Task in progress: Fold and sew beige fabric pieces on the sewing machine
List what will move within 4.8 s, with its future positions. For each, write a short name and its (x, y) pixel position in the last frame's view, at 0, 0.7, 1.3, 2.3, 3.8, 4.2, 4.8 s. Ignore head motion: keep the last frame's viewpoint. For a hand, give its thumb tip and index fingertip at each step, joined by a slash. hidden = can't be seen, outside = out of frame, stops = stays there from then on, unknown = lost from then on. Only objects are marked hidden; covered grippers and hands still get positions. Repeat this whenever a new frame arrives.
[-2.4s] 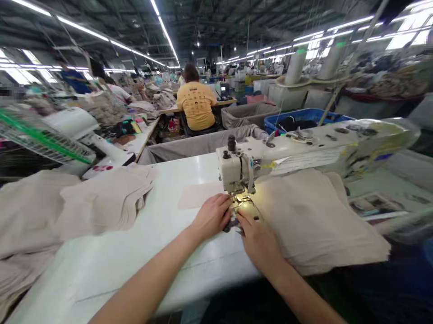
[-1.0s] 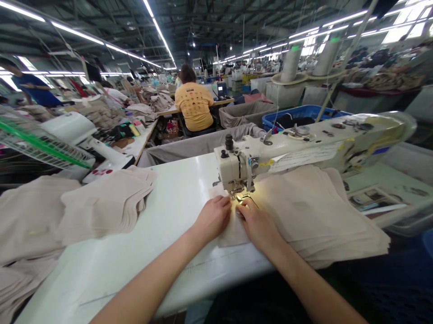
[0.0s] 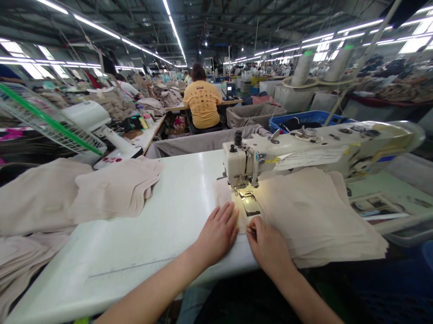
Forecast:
beige fabric piece: (231, 201) (212, 155) hidden hidden hidden hidden hidden
beige fabric piece: (309, 212) (309, 212) (306, 205) (225, 217) (224, 224) (224, 224) (222, 220)
small dark thread snips: (253, 231) (256, 235) (294, 229) (262, 224) stops
left hand: (235, 228)/(238, 212) (216, 204)/(223, 191) (233, 214)/(243, 201) (202, 218)/(200, 224) (194, 221)/(201, 217) (193, 220)/(202, 219) (196, 217)/(201, 218)
right hand: (251, 229)/(250, 231) (256, 231)/(250, 232) (289, 226)/(281, 227) (246, 218)/(258, 215) (247, 225)/(249, 223) (246, 224)/(249, 222) (249, 219)/(248, 224)

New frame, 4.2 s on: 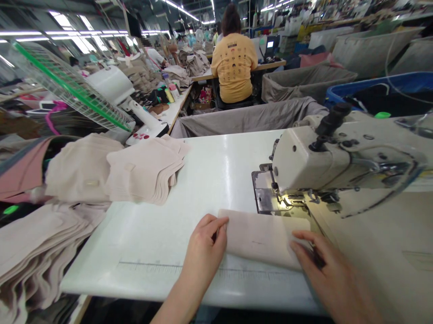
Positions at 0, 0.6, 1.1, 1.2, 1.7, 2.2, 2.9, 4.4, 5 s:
beige fabric piece: (262, 238) (263, 234) (264, 233) (264, 233) (263, 234) (266, 217) (269, 200) (269, 202) (275, 199)
small dark thread snips: (314, 253) (318, 252) (318, 251) (318, 250) (313, 246) (296, 244) hidden hidden hidden
left hand: (223, 224)/(233, 222) (226, 222)/(231, 221) (227, 221)/(231, 221) (227, 222)/(231, 221) (227, 222)/(231, 220) (247, 195)/(244, 193) (268, 181)/(270, 171) (270, 184)/(273, 174) (273, 198)/(271, 199)
right hand: (295, 245)/(295, 238) (301, 240)/(296, 243) (302, 239)/(296, 241) (302, 238)/(295, 240) (301, 237)/(293, 237) (295, 242)/(289, 240) (282, 233)/(279, 229) (285, 233)/(282, 233) (286, 231)/(281, 228)

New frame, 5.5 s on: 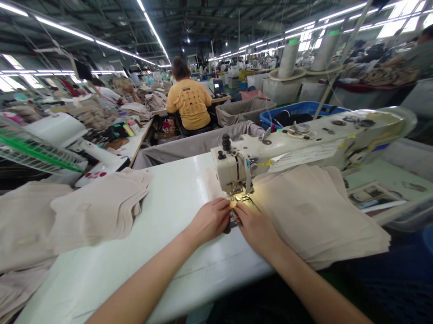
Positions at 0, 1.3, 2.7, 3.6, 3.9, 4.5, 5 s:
beige fabric piece: (219, 189) (205, 225) (201, 205) (211, 239) (214, 232) (201, 223) (203, 221)
small dark thread snips: hidden hidden hidden (254, 233) (248, 249) hidden hidden
left hand: (230, 214)/(235, 213) (237, 240)/(240, 230) (229, 212)/(234, 201) (197, 214)/(195, 214) (193, 218)/(188, 219) (231, 223)/(236, 211) (233, 218)/(235, 207)
right hand: (237, 217)/(232, 211) (245, 235)/(239, 226) (239, 229)/(235, 223) (252, 232)/(244, 217) (250, 248)/(237, 237) (247, 234)/(235, 226) (247, 227)/(235, 220)

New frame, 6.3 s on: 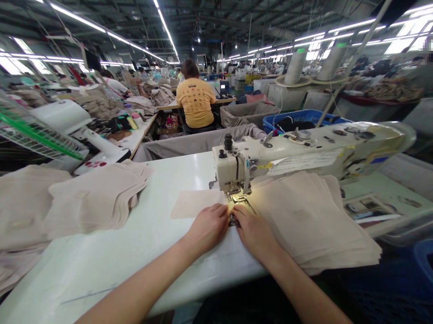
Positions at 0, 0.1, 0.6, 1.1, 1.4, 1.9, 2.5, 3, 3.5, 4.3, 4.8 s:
beige fabric piece: (200, 204) (200, 200) (199, 194) (227, 242) (230, 243) (230, 243) (225, 215) (225, 215) (225, 211) (223, 213) (222, 218)
left hand: (229, 219)/(229, 221) (228, 213)/(227, 217) (225, 209)/(230, 201) (230, 231)/(234, 228) (230, 233)/(236, 226) (231, 237)/(236, 234) (226, 213)/(230, 211) (226, 215)/(232, 208) (224, 212)/(230, 207) (223, 212)/(230, 209) (223, 223)/(227, 206)
right hand: (238, 220)/(229, 216) (237, 216)/(229, 212) (236, 227)/(230, 218) (241, 235)/(234, 228) (243, 241)/(234, 232) (245, 241)/(234, 230) (238, 218)/(234, 215) (246, 239)/(239, 232) (244, 237)/(236, 227) (241, 235)/(235, 232) (244, 238)/(237, 235)

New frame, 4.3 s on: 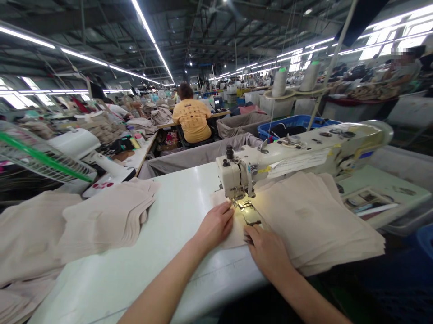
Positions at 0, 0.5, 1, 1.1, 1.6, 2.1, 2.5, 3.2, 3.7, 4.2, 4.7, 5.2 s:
beige fabric piece: (231, 220) (231, 224) (235, 254) (234, 254) (235, 253) (231, 244) (228, 245) (223, 236) (225, 238) (226, 237) (216, 199) hidden
beige fabric piece: (304, 218) (304, 218) (304, 218) (304, 218) (304, 218) (304, 218) (304, 218) (304, 218) (304, 218) (304, 218) (304, 218) (301, 208)
small dark thread snips: hidden hidden (257, 246) (258, 244) (259, 240) (259, 237) (257, 238) (255, 239) (253, 238) (255, 245) (253, 246) (300, 242)
left hand: (232, 218)/(238, 214) (232, 229)/(235, 212) (236, 261)/(239, 236) (236, 260)/(238, 235) (234, 236)/(236, 218) (228, 227)/(230, 214) (237, 278)/(238, 254) (237, 272)/(232, 243) (232, 263)/(232, 245) (237, 278)/(234, 251) (217, 226)/(221, 220) (225, 224)/(228, 213)
right hand: (251, 240)/(245, 237) (254, 242)/(247, 240) (257, 245)/(250, 243) (260, 245)/(253, 243) (265, 230)/(257, 220) (263, 238)/(253, 228) (263, 239)/(252, 230) (261, 240)/(251, 234) (258, 241)/(253, 236) (258, 243)/(252, 239) (258, 244)/(249, 239) (298, 249)/(284, 236)

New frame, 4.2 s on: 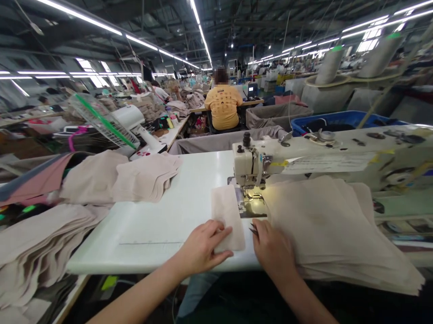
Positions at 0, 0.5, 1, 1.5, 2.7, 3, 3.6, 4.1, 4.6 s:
beige fabric piece: (228, 217) (227, 182) hidden hidden hidden hidden hidden hidden hidden
beige fabric piece: (323, 223) (323, 223) (315, 213) (316, 216) (232, 219) (232, 224) (234, 228) stops
small dark thread snips: (254, 232) (252, 233) (301, 243) (310, 242) (269, 226) (262, 230) (264, 232) stops
left hand: (230, 252)/(233, 231) (223, 206)/(228, 202) (230, 207)/(236, 198) (239, 218)/(246, 212) (209, 217)/(212, 219) (204, 218)/(203, 208) (201, 221)/(208, 217) (202, 218)/(208, 216) (202, 217)/(208, 215)
right hand: (258, 231)/(253, 226) (257, 232)/(251, 226) (297, 248)/(286, 232) (306, 241)/(293, 237) (253, 219)/(266, 216) (250, 225)/(250, 221) (251, 227)/(252, 223) stops

